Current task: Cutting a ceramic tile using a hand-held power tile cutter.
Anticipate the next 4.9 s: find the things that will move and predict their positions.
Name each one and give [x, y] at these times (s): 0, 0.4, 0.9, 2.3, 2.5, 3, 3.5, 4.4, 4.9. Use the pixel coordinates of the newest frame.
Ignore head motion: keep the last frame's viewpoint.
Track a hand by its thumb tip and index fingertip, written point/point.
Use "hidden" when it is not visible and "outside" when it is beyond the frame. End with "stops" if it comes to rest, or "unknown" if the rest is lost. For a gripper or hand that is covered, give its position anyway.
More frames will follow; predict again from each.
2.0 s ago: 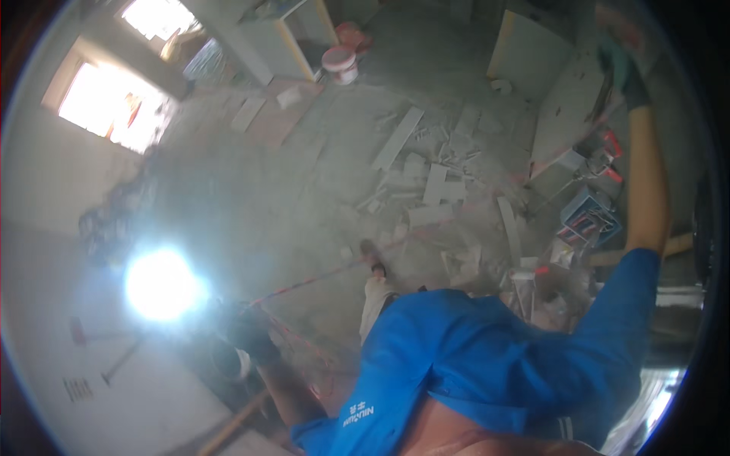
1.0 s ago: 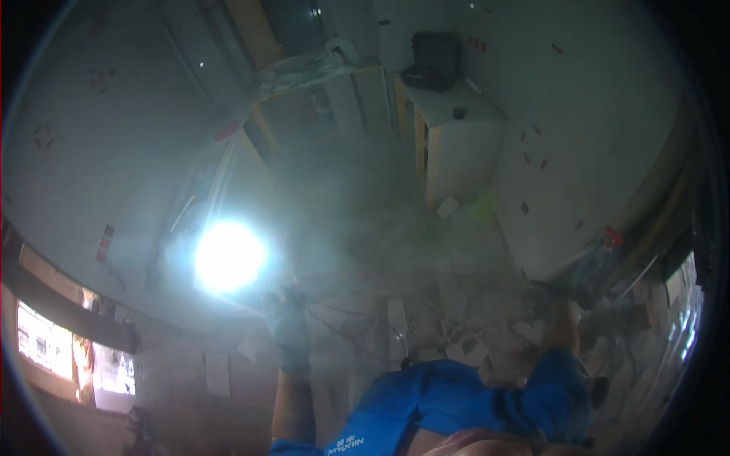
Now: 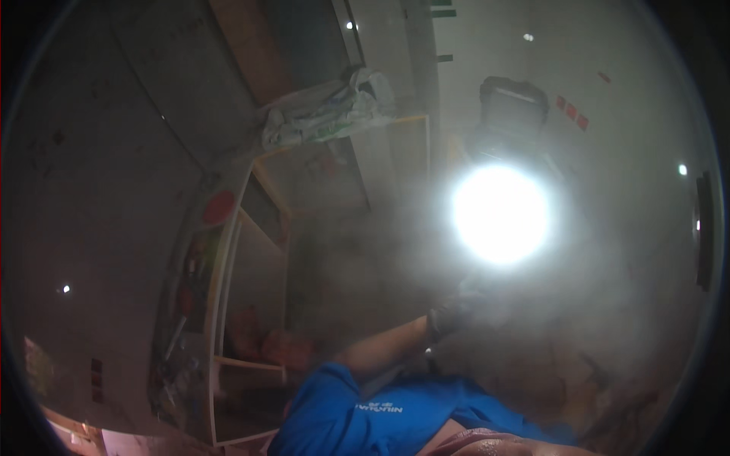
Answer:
corded work light bulb: [501, 214] [481, 164] [425, 120] [439, 125] [433, 127] [427, 136] [438, 127] [425, 126] [430, 127]
red-headed rubber mallet: hidden hidden [543, 109] [543, 163] [546, 120] [561, 174] hidden hidden hidden
dark plastic tool case: [511, 123] [511, 123] [511, 123] [506, 157] [506, 144] stops
left hand: [465, 259]/[467, 248] [476, 195]/[482, 193] [462, 149]/[462, 139] [468, 153]/[470, 146] [462, 147]/[464, 146] [457, 159]/[459, 156] [461, 153]/[465, 148] [451, 149]/[453, 144] [458, 152]/[459, 145]
right hand: [626, 319]/[625, 318] [611, 259]/[614, 259] [533, 114]/[533, 116] [535, 164]/[537, 160] [533, 123]/[535, 127] [554, 174]/[553, 165] [554, 228]/[560, 230] [522, 173]/[523, 167] [518, 164]/[519, 158]

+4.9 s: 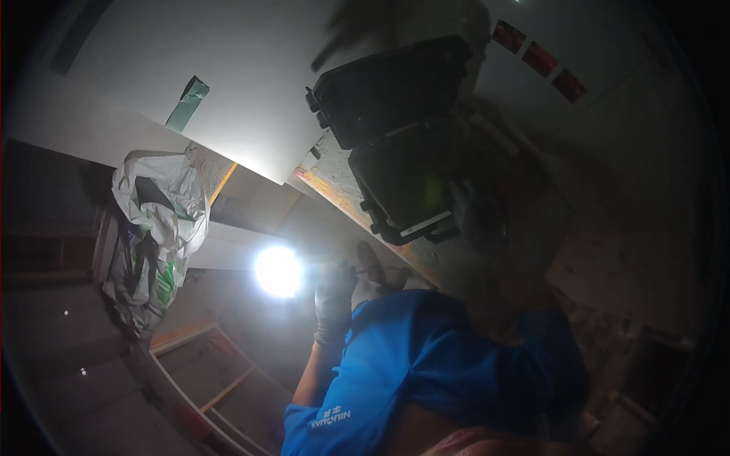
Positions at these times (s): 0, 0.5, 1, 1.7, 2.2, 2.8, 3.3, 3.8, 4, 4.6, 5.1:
corded work light bulb: [278, 271] [276, 281] [271, 282] [260, 265] [265, 248] [272, 270] [363, 218] [463, 174] [438, 170] [403, 185] [388, 160]
dark plastic tool case: [401, 142] [401, 142] [401, 143] [397, 139] [385, 137] [418, 191] [492, 227] stops
left hand: [356, 280]/[350, 268] [350, 285]/[345, 273] [334, 282]/[329, 270] [322, 271]/[316, 256] [323, 261]/[324, 246] [351, 288]/[346, 272] [434, 266]/[437, 263] [494, 215]/[514, 208] [493, 244]/[505, 239] [484, 209]/[490, 217] [433, 194]/[442, 199]
right hand: [458, 205]/[453, 189] [427, 184]/[426, 160] [415, 175]/[410, 156] [403, 167]/[401, 143] [390, 117]/[388, 92] [451, 200]/[457, 180] [448, 279]/[448, 261] [464, 287]/[474, 267] [471, 313]/[464, 311] [528, 249]/[547, 238] [507, 234]/[517, 219]

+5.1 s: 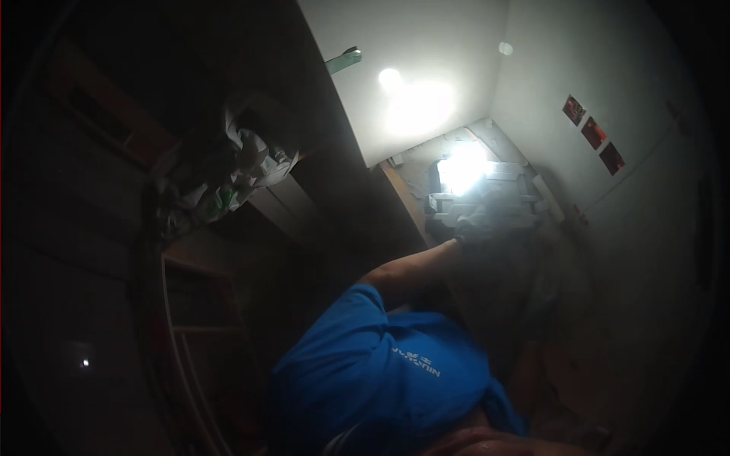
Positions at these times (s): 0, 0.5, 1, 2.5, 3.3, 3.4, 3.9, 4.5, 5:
corded work light bulb: [463, 169] [471, 161] [432, 293] [463, 290] stops
left hand: [487, 209]/[492, 215] [350, 314]/[351, 314] [324, 404]/[321, 408] [355, 442]/[350, 443] [292, 373]/[293, 368] [283, 326]/[286, 325] [270, 206]/[271, 192] [245, 188]/[244, 179] [261, 199]/[259, 184]
right hand: [535, 269]/[547, 262] [498, 200]/[507, 199] [452, 250]/[464, 242] [348, 347]/[347, 335] [391, 324]/[391, 320] [397, 321]/[395, 318] [306, 251]/[312, 244] [276, 197]/[277, 183] [281, 224]/[287, 217]

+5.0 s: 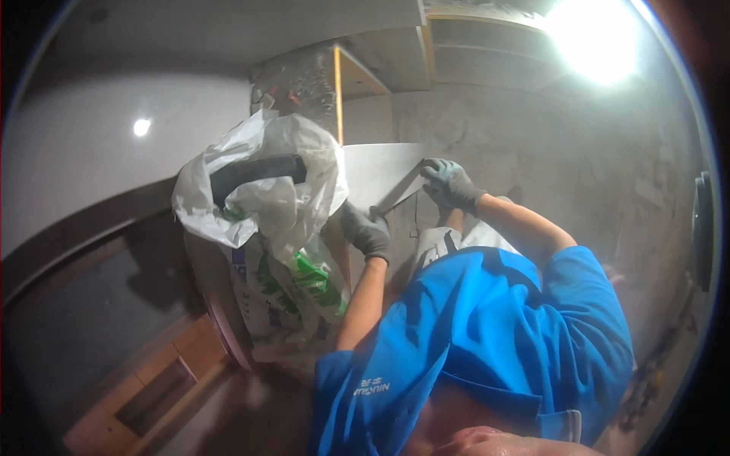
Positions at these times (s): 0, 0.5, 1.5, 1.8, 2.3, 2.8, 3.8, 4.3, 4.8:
wide grey ceramic tile: [376, 173] [402, 177] [451, 163] [486, 161] [537, 164] [606, 187] [682, 176] hidden hidden
grey ceramic tile strip: [403, 189] [512, 202] [571, 316] [558, 317] [586, 321] [610, 324] hidden hidden hidden
left hand: [370, 208]/[346, 202] [399, 185]/[380, 194] [456, 172]/[446, 165] [497, 170]/[491, 162] [577, 175]/[567, 168] [640, 188]/[639, 185] unknown
right hand: [426, 190]/[423, 177] [538, 220]/[547, 214] [585, 345]/[590, 345] [577, 343]/[581, 343] [597, 347]/[601, 347] [624, 342]/[628, 344] unknown

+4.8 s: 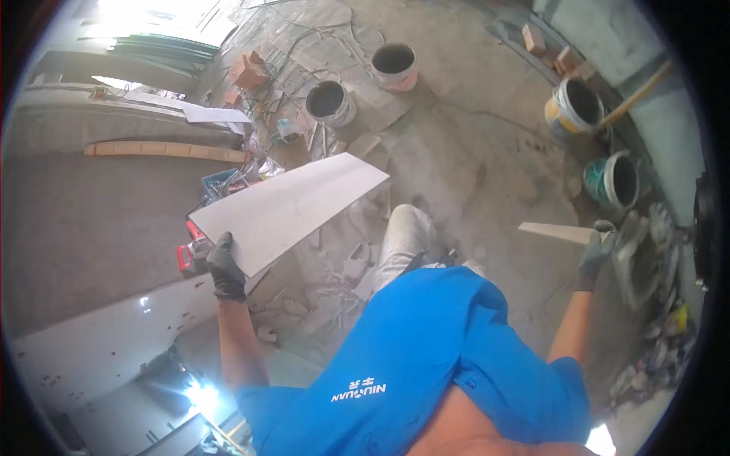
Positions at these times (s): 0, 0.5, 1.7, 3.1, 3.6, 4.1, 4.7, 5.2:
wide grey ceramic tile: [291, 207] [258, 85] [248, 51] [283, 48] [273, 37] [286, 37] [311, 105] [308, 110]
grey ceramic tile strip: [559, 233] [533, 72] [233, 4] [211, 114] [211, 110] [211, 110] hidden hidden
left hand: [228, 233]/[227, 226] [221, 98]/[221, 102] [248, 47]/[255, 51] outside/[273, 10] outside/[274, 13] [288, 20]/[281, 33] [293, 63]/[300, 65] [291, 70]/[295, 73]
right hand: [596, 233]/[600, 224] [578, 54]/[578, 48] outside [178, 113]/[178, 115] [287, 58]/[285, 75] [280, 43]/[282, 50] [301, 94]/[300, 99] [301, 103]/[301, 109]

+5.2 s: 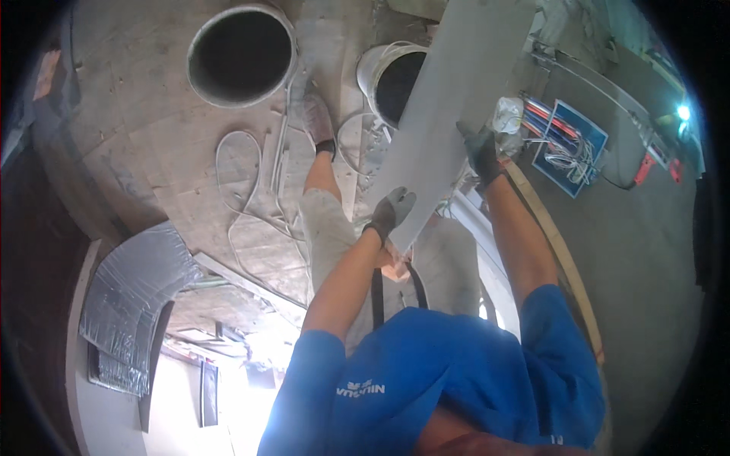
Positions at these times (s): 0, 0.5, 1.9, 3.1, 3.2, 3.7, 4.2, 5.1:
wide grey ceramic tile: [456, 108] [453, 112] [440, 92] [453, 83] [452, 82] [450, 81] [451, 79] hidden
green hand-held power tile cutter: hidden hidden [470, 153] [568, 56] [565, 53] stops
left hand: [413, 196]/[404, 187] [425, 190]/[412, 180] [416, 126]/[400, 116] [448, 108]/[426, 78] stops
right hand: [458, 127]/[461, 122] [470, 128]/[474, 119] [486, 152]/[479, 147] [601, 77]/[592, 68] [600, 76]/[591, 64] [595, 64]/[590, 66] [590, 62]/[587, 62] [578, 57]/[571, 59]

